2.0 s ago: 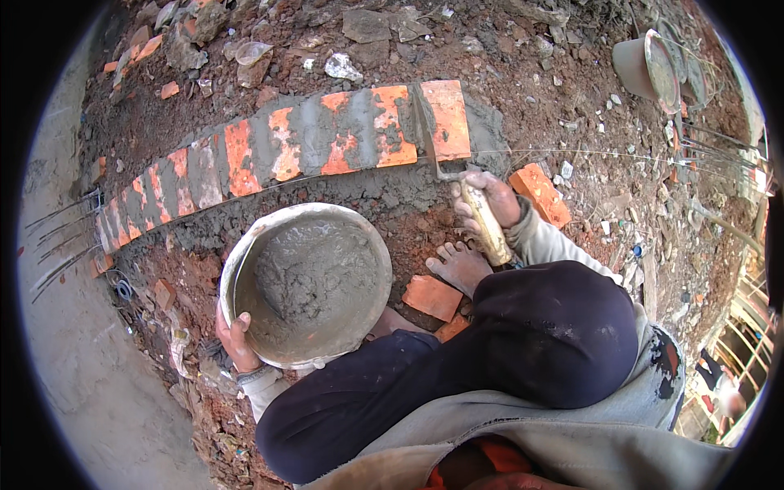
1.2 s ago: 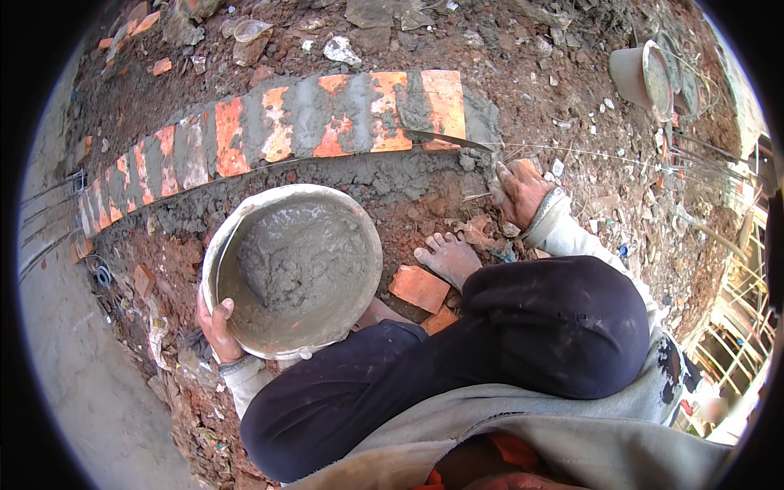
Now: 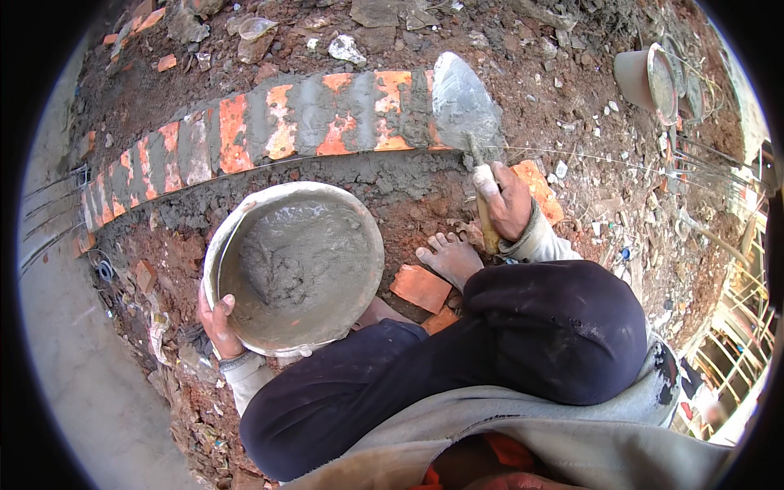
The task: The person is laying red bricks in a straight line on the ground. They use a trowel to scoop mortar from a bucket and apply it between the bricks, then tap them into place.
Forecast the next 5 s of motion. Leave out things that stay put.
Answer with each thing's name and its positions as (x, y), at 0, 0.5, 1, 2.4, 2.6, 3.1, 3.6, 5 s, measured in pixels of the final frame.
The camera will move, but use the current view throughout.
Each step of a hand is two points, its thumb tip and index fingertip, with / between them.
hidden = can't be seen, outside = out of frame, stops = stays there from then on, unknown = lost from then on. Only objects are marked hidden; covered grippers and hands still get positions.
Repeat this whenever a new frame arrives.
steel trowel with wooden handle: (473, 137) (438, 167) (439, 162) (474, 155) (458, 116) (469, 57) (459, 167) (412, 154)
left hand: (225, 297)/(216, 268) (225, 298)/(216, 267) (226, 298)/(217, 268) (226, 298)/(218, 267) (226, 299)/(218, 267) (226, 297)/(218, 267) (225, 296)/(218, 265) (237, 326)/(227, 292)
right hand: (464, 183)/(456, 187) (453, 171)/(447, 188) (450, 168)/(446, 184) (496, 161)/(502, 152) (493, 136)/(499, 129) (513, 95)/(506, 79) (511, 190)/(518, 179) (424, 174)/(433, 174)

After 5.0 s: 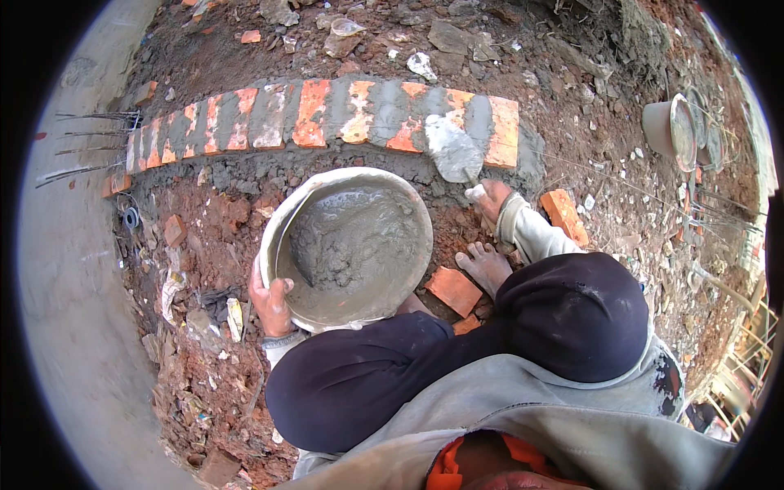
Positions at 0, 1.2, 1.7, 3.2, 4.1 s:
white mortar bucket: (347, 250) (337, 269) (334, 274) (590, 279) (608, 245)
steel trowel with wooden handle: (464, 167) (387, 126) (369, 160) (580, 269) (589, 278)
left hand: (279, 278)/(271, 250) (286, 322)/(266, 296) (284, 320)/(263, 301) (529, 319)/(544, 288) (568, 256)/(571, 215)
right hand: (473, 186)/(480, 189) (388, 156)/(399, 156) (381, 180)/(392, 182) (558, 372)/(561, 344) (601, 342)/(600, 307)

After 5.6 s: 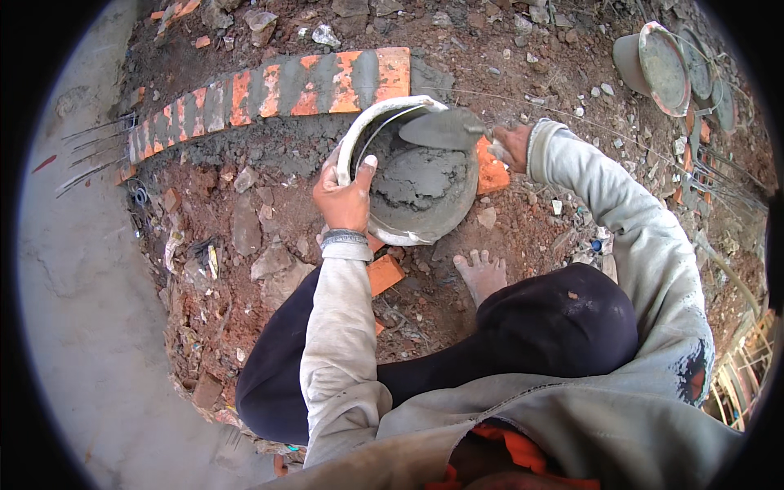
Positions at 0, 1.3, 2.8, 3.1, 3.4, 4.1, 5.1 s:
white mortar bucket: (410, 170) (408, 172) (362, 185) (364, 182) (368, 181) (402, 165) (400, 174)
steel trowel with wooden handle: (463, 130) (437, 185) (476, 68) (523, 69) (488, 76) (461, 152) (432, 199)
left hand: (369, 160)/(355, 147) (365, 151)/(351, 144) (299, 200)/(301, 206) (300, 195)/(302, 202) (306, 193)/(305, 202) (347, 183)/(341, 179) (346, 192)/(346, 191)
right hand: (487, 154)/(487, 140) (474, 195)/(465, 176) (516, 105)/(499, 82) (542, 116)/(538, 95) (496, 80)/(500, 73) (483, 177)/(477, 154) (455, 215)/(452, 205)

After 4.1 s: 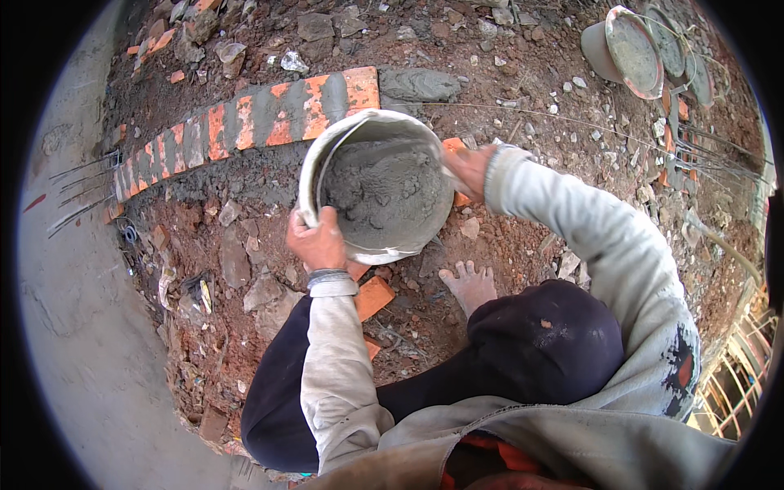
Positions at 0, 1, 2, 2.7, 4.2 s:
white mortar bucket: (377, 186) (376, 196) (312, 216) (347, 203) (313, 211)
steel trowel with wooden handle: (431, 168) (410, 217) (388, 209) (388, 209) (450, 145)
whole red brick: (457, 168) (457, 168) (501, 173) (511, 237) (511, 237)
left hand: (325, 211)/(318, 206) (325, 219)/(324, 218) (262, 245)/(261, 246) (286, 225)/(282, 224) (266, 252)/(267, 252)
right hand: (461, 189)/(452, 166) (438, 230)/(434, 220) (500, 197)/(499, 160) (478, 236)/(475, 201) (493, 139)/(487, 146)

